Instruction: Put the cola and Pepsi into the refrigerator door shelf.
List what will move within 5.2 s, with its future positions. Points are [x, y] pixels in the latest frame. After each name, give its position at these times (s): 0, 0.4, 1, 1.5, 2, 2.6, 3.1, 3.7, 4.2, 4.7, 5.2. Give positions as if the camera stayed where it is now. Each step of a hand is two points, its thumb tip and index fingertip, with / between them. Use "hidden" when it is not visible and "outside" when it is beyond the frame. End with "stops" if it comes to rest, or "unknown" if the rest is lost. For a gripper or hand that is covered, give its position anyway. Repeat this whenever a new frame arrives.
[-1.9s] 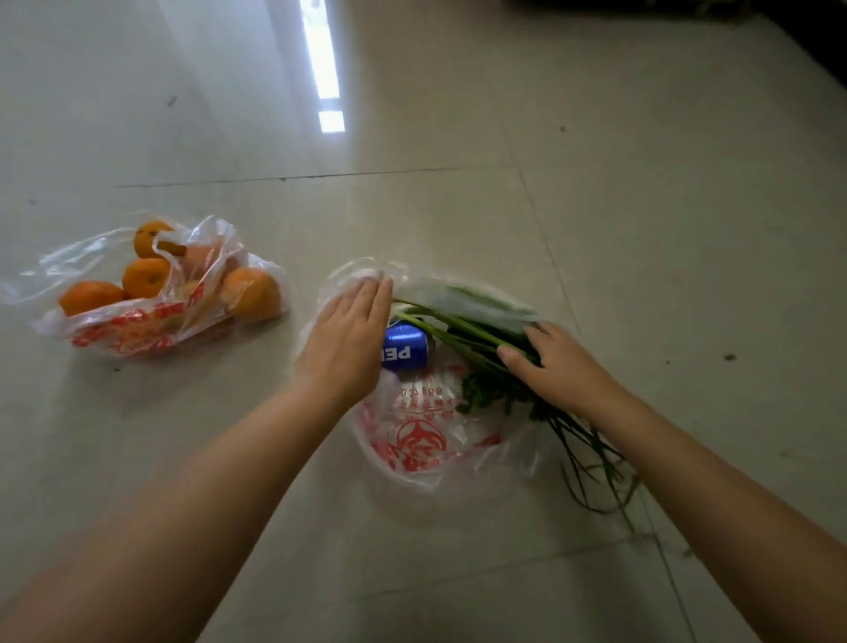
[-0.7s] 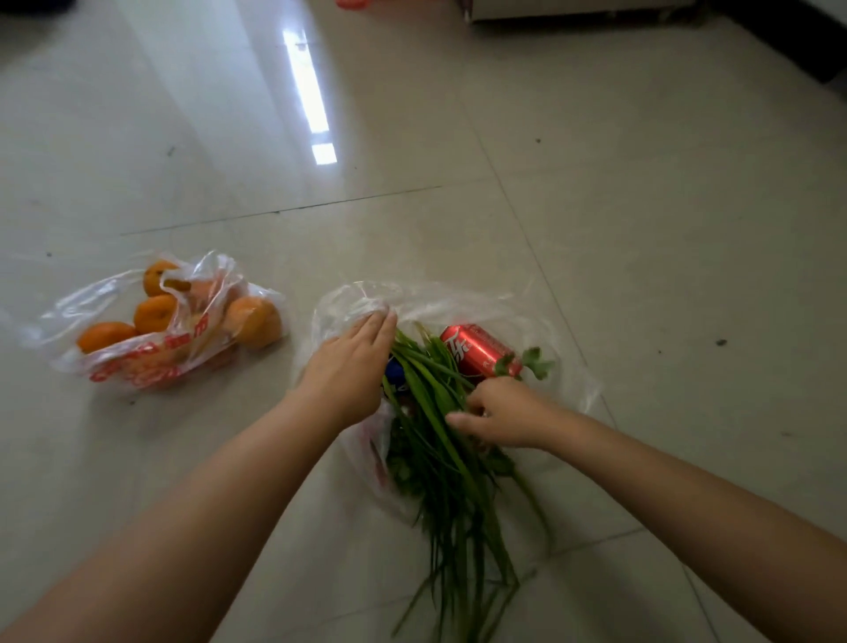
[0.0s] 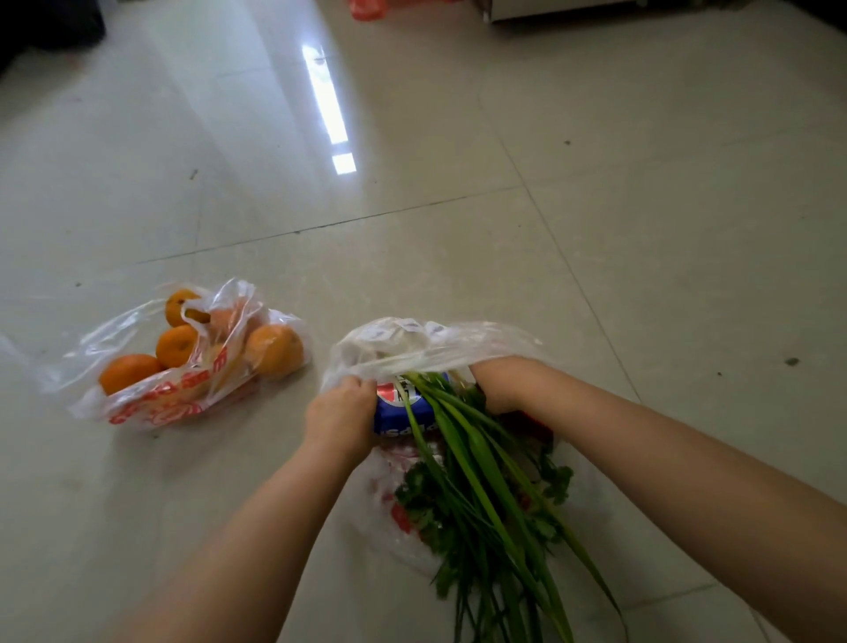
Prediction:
blue Pepsi can: [401, 410] [408, 419] [475, 419] [387, 317] hidden hidden hidden hidden hidden hidden hidden
red cola can: [532, 426] [486, 431] [551, 413] [560, 280] hidden hidden hidden hidden hidden hidden hidden
left hand: [386, 424]/[374, 389] [403, 443]/[385, 386] [486, 445]/[463, 374] [425, 345]/[357, 257] unknown
right hand: [487, 401]/[478, 388] [538, 470]/[489, 440] [543, 424]/[545, 368] [549, 304]/[575, 213] unknown

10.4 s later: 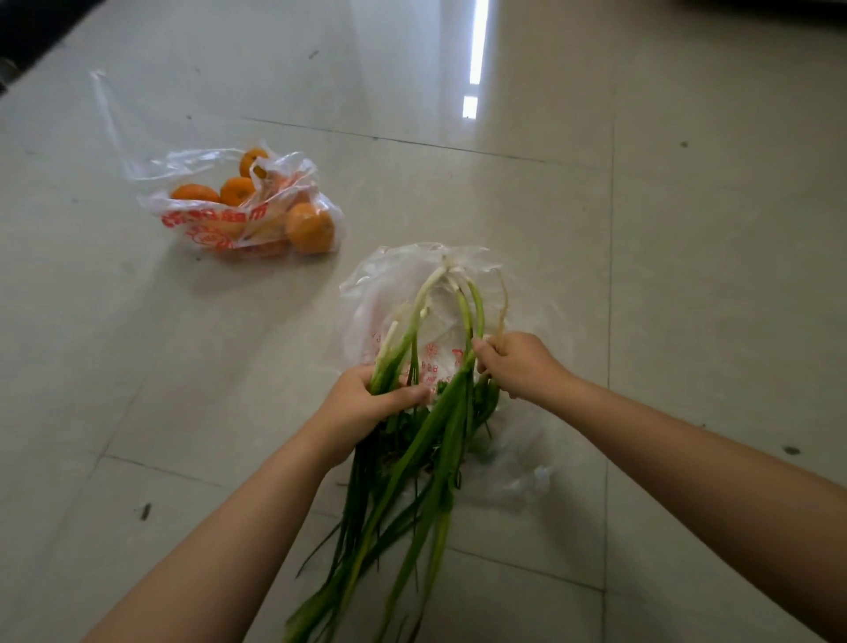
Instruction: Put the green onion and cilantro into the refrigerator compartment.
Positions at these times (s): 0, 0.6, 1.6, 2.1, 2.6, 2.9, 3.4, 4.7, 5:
bunch of thin green onions: [367, 431] [401, 420] [443, 370] outside hidden hidden hidden hidden hidden
bunch of cilantro: [450, 418] [492, 278] [579, 197] hidden hidden hidden hidden hidden hidden
left hand: [424, 393]/[427, 398] [444, 347]/[448, 357] [427, 284]/[438, 313] outside unknown
right hand: [471, 333]/[482, 368] [551, 161]/[519, 239] [735, 58]/[707, 102] unknown

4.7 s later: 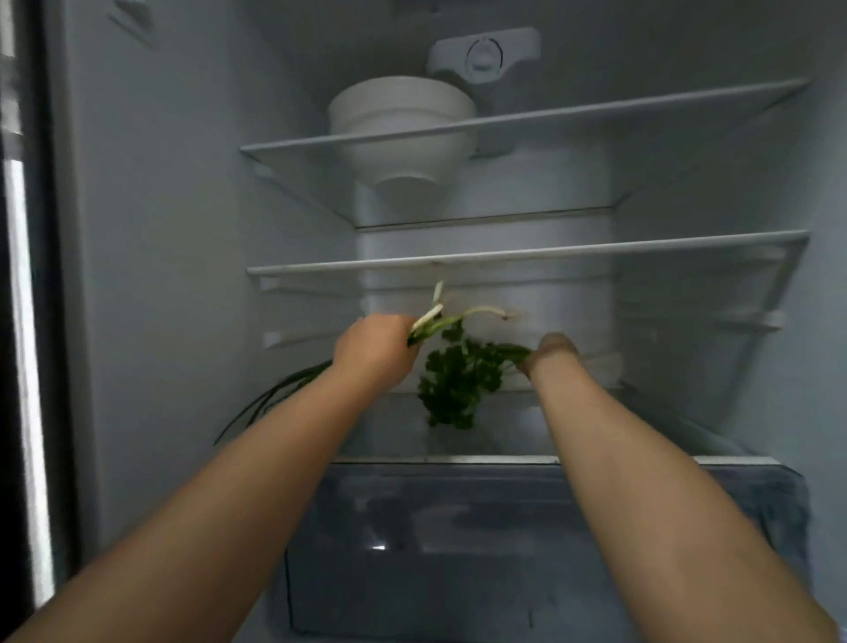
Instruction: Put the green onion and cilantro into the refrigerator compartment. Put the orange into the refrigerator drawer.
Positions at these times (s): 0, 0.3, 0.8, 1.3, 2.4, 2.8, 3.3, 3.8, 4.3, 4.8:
bunch of thin green onions: [364, 355] [405, 345] [463, 398] [447, 412] [447, 412] [447, 412] [447, 412] hidden hidden hidden
bunch of cilantro: [470, 371] [526, 416] [526, 416] [526, 416] [526, 416] [526, 416] [526, 416] hidden hidden hidden
clear refrigerator drawer: [529, 557] [529, 557] [529, 557] [529, 557] outside outside hidden hidden hidden hidden
left hand: [417, 331]/[409, 337] [472, 341]/[471, 331] [551, 423]/[534, 388] [518, 425]/[501, 429] unknown
right hand: [525, 347]/[534, 356] [619, 368]/[598, 367] [623, 422]/[617, 426] [634, 557]/[632, 497] outside outside unknown

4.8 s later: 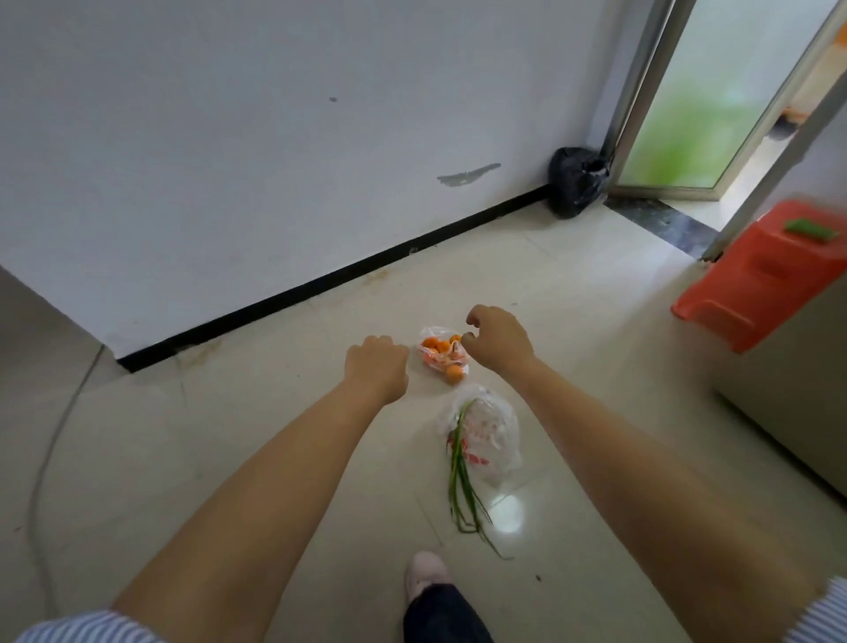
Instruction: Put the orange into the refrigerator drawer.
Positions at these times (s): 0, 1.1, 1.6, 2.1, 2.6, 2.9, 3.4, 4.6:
bunch of thick green onions: [459, 471] [459, 471] [459, 471] [459, 471] [459, 471] [459, 471] [462, 469] [478, 447]
orange: [430, 345] [430, 345] [430, 345] [431, 359] [428, 359] [451, 355] [449, 402] [463, 390]
left hand: [397, 361]/[397, 351] [383, 276]/[386, 283] [419, 316]/[418, 321] [428, 358]/[438, 356] [426, 362]/[432, 358] [447, 360]/[458, 350] [446, 400]/[460, 406] [455, 393]/[478, 386]
right hand: [470, 333]/[470, 318] [445, 339]/[439, 340] [436, 364]/[433, 369] [434, 377]/[437, 371] [439, 377]/[442, 374] [448, 387]/[447, 391] [452, 426]/[458, 428] [461, 418]/[458, 410]

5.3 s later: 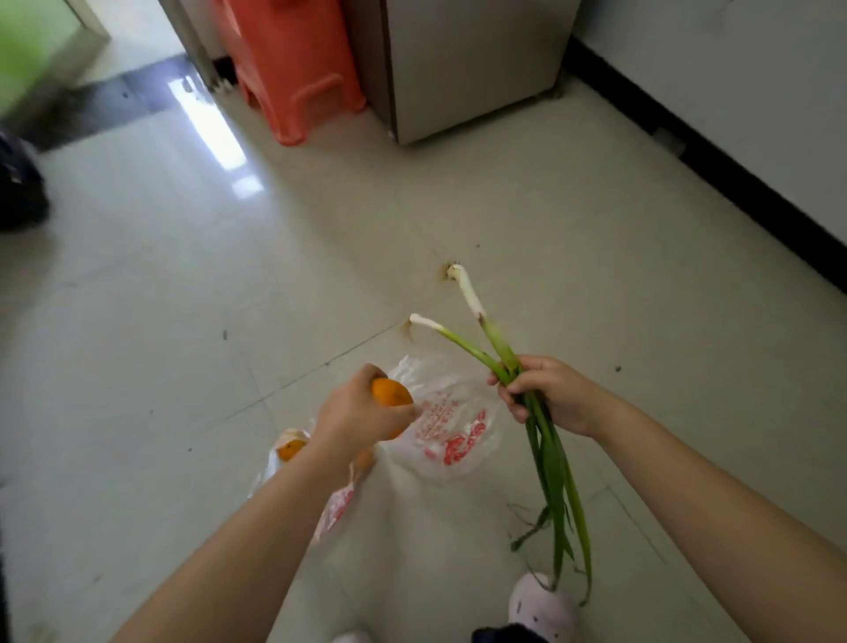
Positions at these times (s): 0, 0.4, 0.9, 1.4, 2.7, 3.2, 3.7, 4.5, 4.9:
bunch of thick green onions: [532, 404] hidden hidden hidden outside outside outside outside outside
orange: [389, 398] outside hidden hidden outside outside outside outside outside

